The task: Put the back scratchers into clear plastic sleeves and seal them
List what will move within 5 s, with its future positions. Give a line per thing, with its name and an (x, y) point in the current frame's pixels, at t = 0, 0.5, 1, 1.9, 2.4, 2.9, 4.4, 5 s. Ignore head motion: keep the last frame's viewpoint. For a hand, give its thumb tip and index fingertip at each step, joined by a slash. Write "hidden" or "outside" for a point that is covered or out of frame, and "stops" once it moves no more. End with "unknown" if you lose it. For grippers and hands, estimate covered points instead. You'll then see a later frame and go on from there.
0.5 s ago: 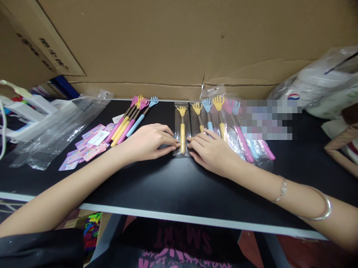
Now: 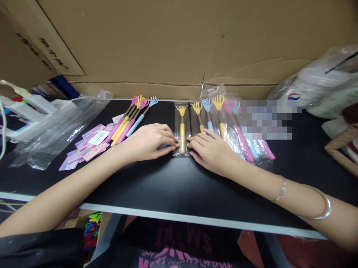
left hand: (175, 148)/(177, 147) (172, 151)/(178, 149) (174, 148)/(176, 148) (174, 149)/(175, 148) (178, 149)/(173, 147) (177, 148)/(173, 146) (181, 153)/(174, 146) (179, 151)/(173, 144)

